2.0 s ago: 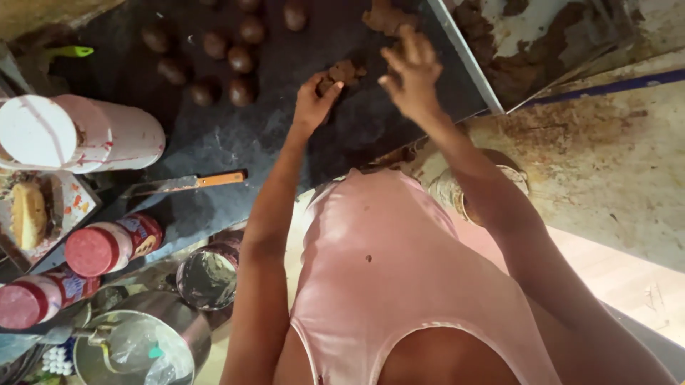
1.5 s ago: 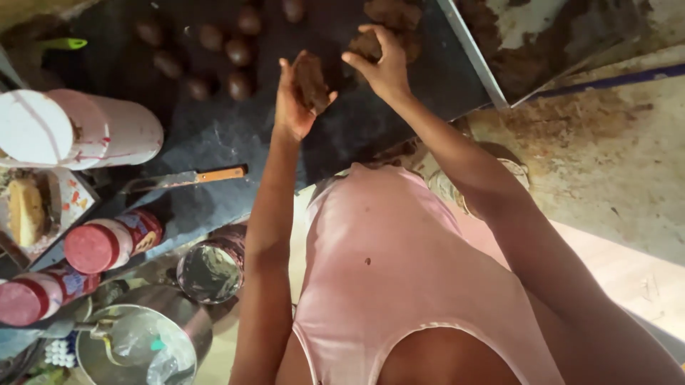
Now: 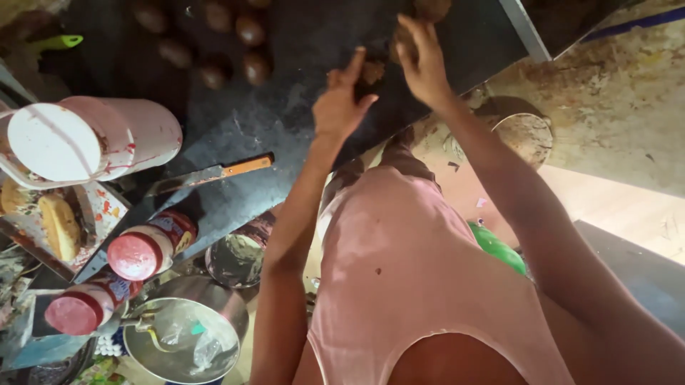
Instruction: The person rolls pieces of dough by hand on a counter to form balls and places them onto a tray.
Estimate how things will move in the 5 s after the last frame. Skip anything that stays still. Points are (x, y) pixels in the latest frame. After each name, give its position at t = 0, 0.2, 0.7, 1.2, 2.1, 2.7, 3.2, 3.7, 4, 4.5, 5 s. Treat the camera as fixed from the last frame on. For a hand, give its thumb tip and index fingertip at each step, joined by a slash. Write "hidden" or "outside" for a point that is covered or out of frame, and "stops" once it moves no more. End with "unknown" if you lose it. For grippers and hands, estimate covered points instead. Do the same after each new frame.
brown dough ball: (366, 73) (381, 70) (365, 52) (357, 64) (340, 88) (323, 92) (313, 95) (324, 83) hidden hidden hidden
brown dough ball: (401, 45) (422, 78) hidden hidden (407, 53) hidden hidden (413, 38) hidden hidden hidden
left hand: (369, 93)/(356, 64) (387, 75)/(385, 55) (389, 73)/(381, 42) (379, 22)/(370, 2) (342, 68)/(330, 61) (318, 95)/(299, 74) (326, 107)/(318, 85) (310, 45)/(330, 66) (355, 88)/(335, 78) (328, 31)/(314, 6) (315, 48)/(303, 20)
right hand: (399, 46)/(399, 24) (417, 87)/(422, 64) (409, 96)/(414, 67) (395, 64)/(398, 29) (407, 43)/(398, 17) (307, 39)/(311, 14) (338, 86)/(328, 64) (425, 5)/(414, 9) (397, 57)/(396, 43) unknown

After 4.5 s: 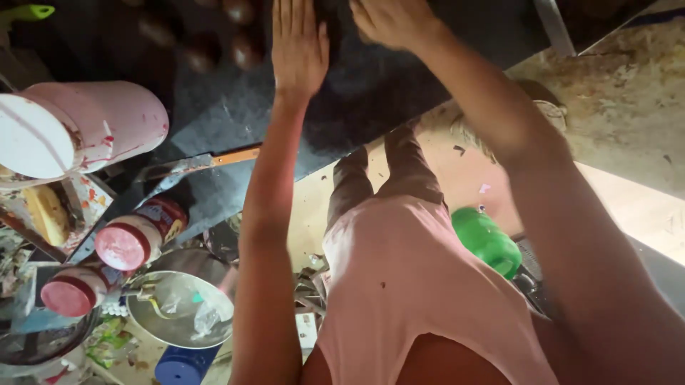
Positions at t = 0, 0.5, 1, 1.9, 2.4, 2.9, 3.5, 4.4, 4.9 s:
brown dough ball: hidden hidden hidden (306, 126) (281, 124) (282, 119) (285, 114) hidden hidden
brown dough ball: hidden hidden hidden (377, 116) (410, 88) (401, 85) (391, 80) hidden hidden
left hand: (321, 24)/outside (307, 42)/(294, 10) (311, 53)/(287, 21) (330, 164)/(322, 137) (285, 154)/(266, 131) (295, 112)/(273, 86) (294, 126)/(273, 99) (302, 65)/(287, 37) (311, 62)/(294, 34)

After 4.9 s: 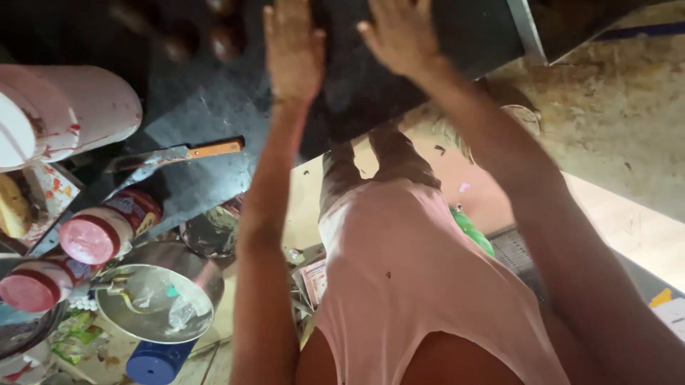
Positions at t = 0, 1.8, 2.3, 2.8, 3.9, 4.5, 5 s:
brown dough ball: hidden hidden hidden hidden (339, 56) (352, 39) outside
brown dough ball: hidden hidden hidden hidden outside (426, 42) (440, 47)
rough lump of brown dough: outside outside (424, 3) outside hidden outside outside
left hand: (321, 48)/(306, 17) (328, 90)/(308, 62) (385, 9)/outside outside (346, 83)/(343, 53) (377, 35)/(357, 7) (393, 1)/outside
right hand: (367, 44)/(375, 2) outside (420, 4)/outside outside (396, 6)/outside (418, 39)/(424, 24) (422, 43)/(441, 41)

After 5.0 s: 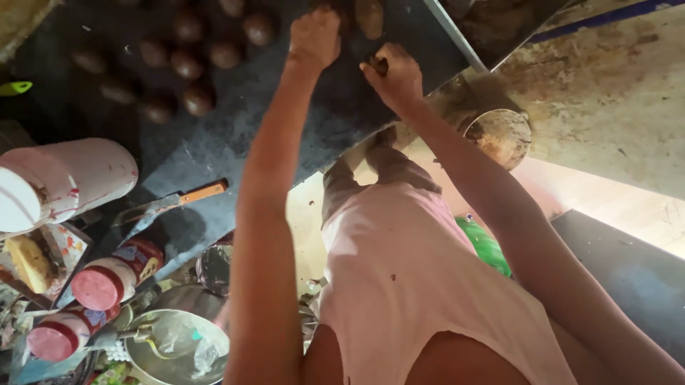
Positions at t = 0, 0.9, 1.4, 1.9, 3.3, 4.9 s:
brown dough ball: (326, 15) hidden hidden (296, 100) (291, 107) hidden
brown dough ball: (379, 66) hidden hidden hidden hidden (356, 78)
right hand: (362, 66)/(379, 61) (359, 96)/(360, 88) (313, 73)/(315, 41) (330, 79)/(318, 57) (353, 88)/(349, 55) (362, 76)/(356, 42)

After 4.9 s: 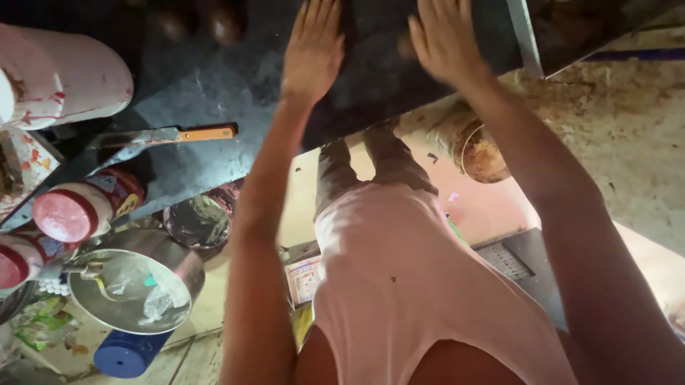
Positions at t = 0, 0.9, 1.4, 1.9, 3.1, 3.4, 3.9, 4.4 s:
brown dough ball: hidden hidden (253, 115) (259, 89) hidden hidden (308, 114) (302, 107)
brown dough ball: (408, 46) (408, 63) (408, 72) (390, 46) (387, 65) (380, 81) (369, 105) (370, 93)
left hand: (338, 48)/(333, 18) (343, 121)/(321, 93) (266, 144)/(235, 123) (268, 100)/(243, 72) (294, 81)/(276, 51) (333, 143)/(321, 115) (316, 145)/(308, 115) (319, 143)/(310, 114)
right hand: (414, 46)/(421, 6) (350, 104)/(353, 67) (423, 104)/(448, 64) (388, 49)/(399, 13) (384, 49)/(394, 14) (345, 149)/(343, 118) (358, 147)/(352, 115) (359, 142)/(353, 106)

